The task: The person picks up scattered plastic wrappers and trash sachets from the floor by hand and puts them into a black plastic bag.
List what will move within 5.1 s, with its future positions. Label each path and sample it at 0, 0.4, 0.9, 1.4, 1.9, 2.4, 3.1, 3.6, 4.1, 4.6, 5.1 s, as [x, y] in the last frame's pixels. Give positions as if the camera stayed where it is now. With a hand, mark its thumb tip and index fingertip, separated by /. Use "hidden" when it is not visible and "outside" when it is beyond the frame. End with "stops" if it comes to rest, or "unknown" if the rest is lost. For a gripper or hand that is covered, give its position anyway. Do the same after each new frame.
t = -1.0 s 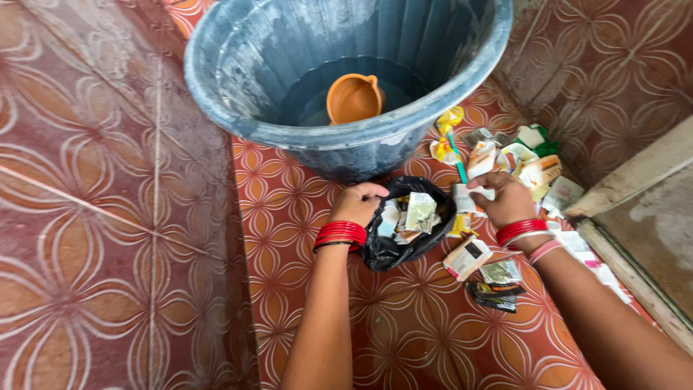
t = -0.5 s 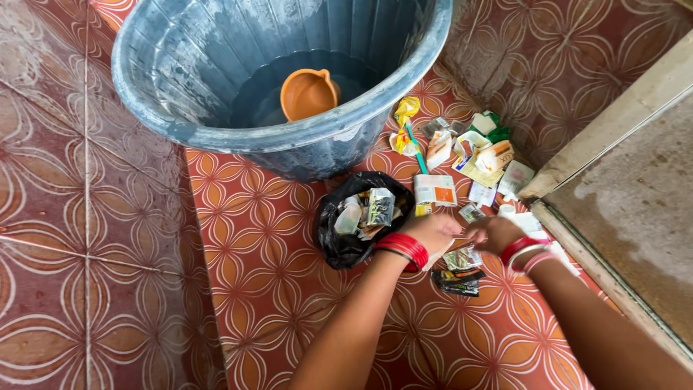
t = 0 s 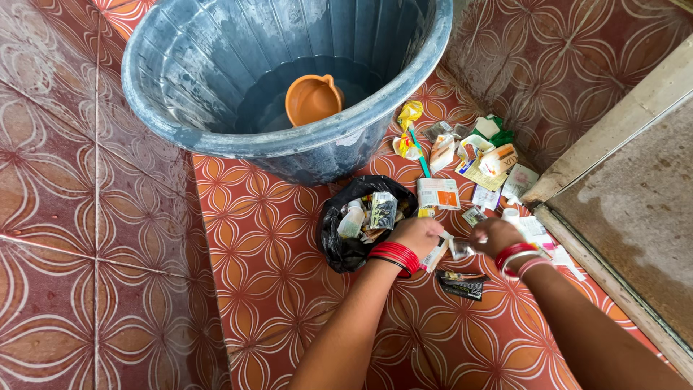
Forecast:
silver printed foil sachet: [462, 248] [443, 190] [400, 180] [396, 189] [352, 220] [352, 220] [352, 220] [352, 220] [352, 220] hidden hidden
small white and grey sachet: [474, 217] [474, 217] [474, 217] [474, 217] [474, 217] [474, 217] [474, 217] [469, 219] [454, 188] [410, 187] [392, 192]
left hand: [437, 237]/[440, 233] [431, 198]/[413, 176] [385, 180]/[378, 179] [348, 206]/[324, 185] [336, 205]/[328, 187] [379, 185]/[385, 170] [446, 237]/[448, 222] [437, 237]/[439, 223] [429, 208]/[429, 194] [400, 193]/[397, 185] [361, 182]/[362, 180]
right hand: [474, 243]/[471, 240] [453, 193]/[450, 188] [422, 179]/[420, 176] [415, 179]/[416, 171] [394, 193]/[395, 177] [490, 170]/[485, 163] [472, 236]/[480, 217] [477, 234]/[473, 215] [464, 192]/[462, 185] [430, 181]/[423, 171] [418, 182]/[415, 177]

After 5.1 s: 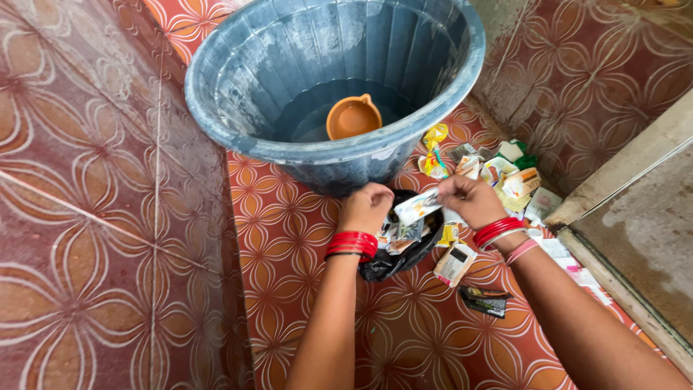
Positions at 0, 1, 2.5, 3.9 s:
black plastic bag: [401, 237] [394, 236] [383, 232] [369, 234]
small white and grey sachet: [418, 206] [379, 235] hidden hidden
left hand: [389, 196]/[389, 194] [358, 243]/[346, 239] [346, 227]/[341, 182] [457, 294]/[461, 280]
right hand: [442, 200]/[439, 195] [436, 225]/[449, 220] [440, 224]/[423, 211] [519, 275]/[543, 264]

